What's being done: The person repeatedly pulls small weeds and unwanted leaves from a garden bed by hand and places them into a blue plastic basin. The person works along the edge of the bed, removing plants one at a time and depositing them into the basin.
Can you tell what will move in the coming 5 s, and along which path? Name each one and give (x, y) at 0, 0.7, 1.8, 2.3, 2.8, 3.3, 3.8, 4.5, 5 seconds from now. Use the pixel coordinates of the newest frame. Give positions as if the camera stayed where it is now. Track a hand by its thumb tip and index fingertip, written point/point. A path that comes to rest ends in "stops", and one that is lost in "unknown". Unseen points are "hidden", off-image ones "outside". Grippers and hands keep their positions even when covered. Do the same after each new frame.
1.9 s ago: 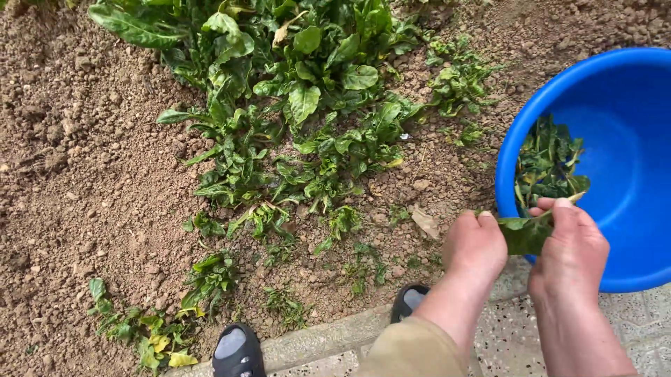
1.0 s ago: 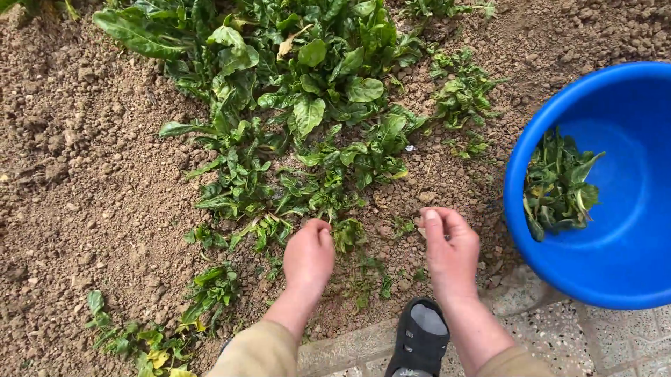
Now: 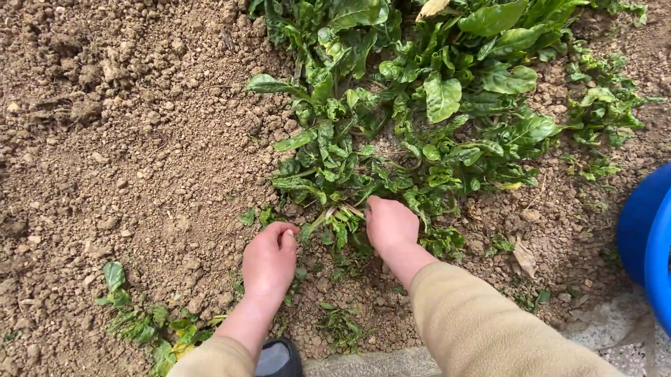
narrow crinkled leaf: (297, 186) (297, 186) (308, 201) (285, 236) (257, 234) (244, 230) (218, 248) hidden hidden
small leaf with white stem: hidden hidden hidden hidden (337, 201) (317, 224) (309, 222) (315, 226) (326, 244)
left hand: (289, 238)/(299, 237) (309, 207)/(309, 197) (315, 220)/(322, 218) (274, 257)/(285, 260) (237, 254)/(247, 252) (233, 251)/(240, 246) (211, 272)/(217, 265) (255, 297)/(255, 287) (271, 276)/(273, 279)
right hand: (368, 216)/(370, 214) (362, 221)/(367, 230) (335, 185)/(334, 180) (342, 181)/(341, 180) (352, 193)/(345, 199) (332, 226)/(335, 233) (338, 232)/(336, 231) (328, 242)/(329, 225) (339, 262)/(335, 262)

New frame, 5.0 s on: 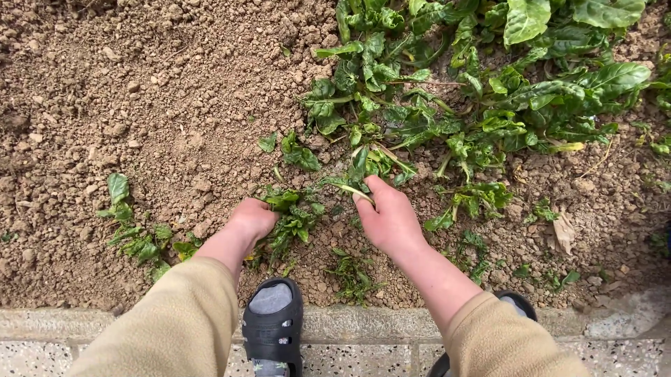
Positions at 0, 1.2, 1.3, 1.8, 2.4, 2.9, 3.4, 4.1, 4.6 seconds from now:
narrow crinkled leaf: hidden (205, 203) (209, 207) (541, 257) outside hidden hidden hidden hidden
small leaf with white stem: (351, 180) (391, 221) (404, 224) (603, 241) outside hidden hidden hidden hidden
left hand: (281, 217)/(281, 221) (219, 229)/(217, 239) (223, 228)/(231, 234) (537, 249)/(552, 261) outside outside outside outside (564, 216)/(556, 211)
right hand: (363, 202)/(358, 202) (400, 248)/(394, 248) (406, 245)/(408, 254) (604, 265)/(577, 250) outside outside outside outside outside

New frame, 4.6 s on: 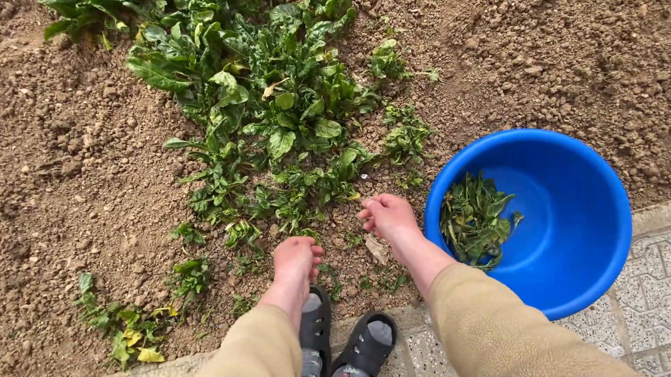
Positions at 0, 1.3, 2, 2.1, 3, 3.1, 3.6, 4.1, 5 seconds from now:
leaf with wide pale stalk: hidden hidden hidden hidden hidden hidden (320, 195) (317, 158) (332, 175)
left hand: (308, 244)/(312, 241) (291, 224)/(297, 213) (276, 210)/(284, 206) (281, 209)/(289, 205) (269, 190)/(279, 188) (258, 198)/(267, 195) (240, 207)/(248, 204) (270, 216)/(275, 212) (283, 232)/(286, 235)
right hand: (367, 202)/(363, 204) (316, 203)/(322, 203) (314, 207)/(315, 214) (319, 206)/(322, 210) (314, 165)/(314, 164) (313, 166)/(311, 166) (310, 185)/(318, 191) (316, 162)/(318, 166) (332, 176)/(327, 179)

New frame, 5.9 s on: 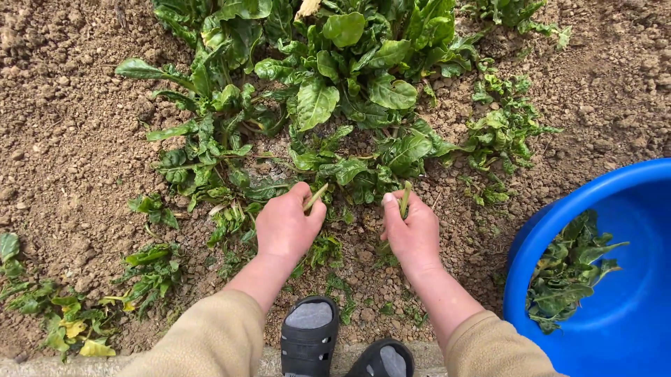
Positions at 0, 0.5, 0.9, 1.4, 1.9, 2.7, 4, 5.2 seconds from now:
leaf with wide pale stalk: (403, 207) (376, 165) (395, 196) (419, 198) (399, 196) hidden (489, 204) (596, 264)
leaf with light green stalk: (313, 200) (307, 158) (383, 180) (373, 170) (368, 179) (318, 180) (340, 193) hidden
leaf with thin pinkish stalk: hidden hidden hidden hidden (355, 216) (317, 179) (342, 208) (562, 266)
oval leaf with long pink-white stalk: (409, 150) (409, 150) (409, 150) (409, 150) (409, 150) (380, 180) (486, 233) (578, 291)
left hand: (319, 204)/(309, 214) (303, 154)/(314, 148) (365, 187)/(371, 183) (370, 185)/(369, 185) (370, 196)/(368, 199) (327, 195)/(334, 191) (360, 203)/(365, 204) (391, 211)/(409, 185)
right hand: (392, 201)/(382, 206) (368, 172)/(367, 171) (392, 199)/(385, 193) (415, 178)/(410, 175) (394, 176)/(393, 178) (374, 169)/(385, 179) (474, 195)/(470, 213) (524, 257)/(512, 249)

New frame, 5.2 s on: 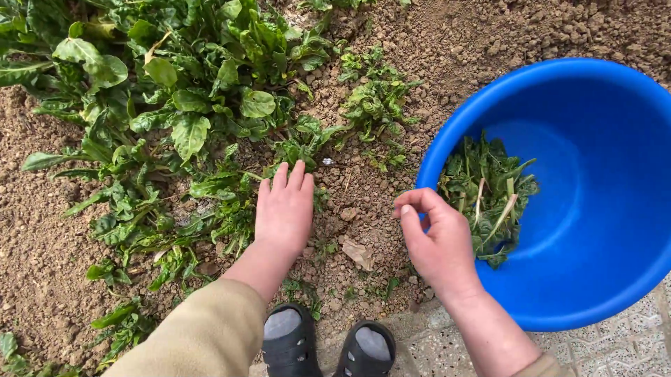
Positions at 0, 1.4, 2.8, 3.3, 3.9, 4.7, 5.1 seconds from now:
small curled leaf: hidden (309, 172) (305, 190) (309, 198) hidden hidden hidden
left hand: (298, 208)/(309, 180) (282, 211)/(294, 213) (242, 198)/(256, 196) (251, 193)/(265, 190) (217, 231)/(232, 228) (186, 210)/(203, 206) (166, 194)/(178, 189)
right hand: (407, 212)/(393, 208) (300, 195)/(318, 196) (315, 187)/(309, 196) (303, 223)/(296, 229) (303, 182)/(320, 179) (276, 188)/(283, 191) (267, 178)/(275, 174)

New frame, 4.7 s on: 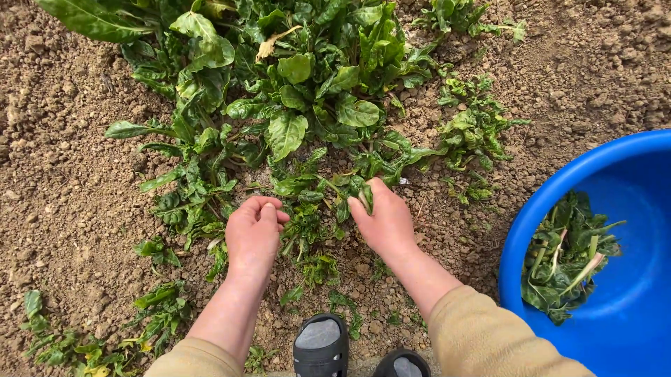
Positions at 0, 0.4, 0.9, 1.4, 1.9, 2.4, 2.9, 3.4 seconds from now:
dark leaf with curved yellowish stem: (353, 193) (332, 185) (351, 200) (394, 220) (401, 226) (406, 239) (501, 271) outside
large light green oval leaf: (286, 133) (286, 133) (286, 133) (296, 147) (316, 167) (341, 194) (374, 230) hidden
left hand: (267, 209)/(282, 207) (246, 189)/(256, 185) (243, 156)/(255, 153) (294, 116)/(285, 134) (278, 119)/(281, 131) (298, 142)/(290, 151) (359, 196)/(370, 203) outside
right hand: (356, 203)/(362, 207) (330, 186)/(336, 183) (344, 203)/(344, 200) (388, 216)/(380, 222) (394, 223)/(388, 228) (401, 235)/(395, 238) (504, 256)/(494, 254) outside

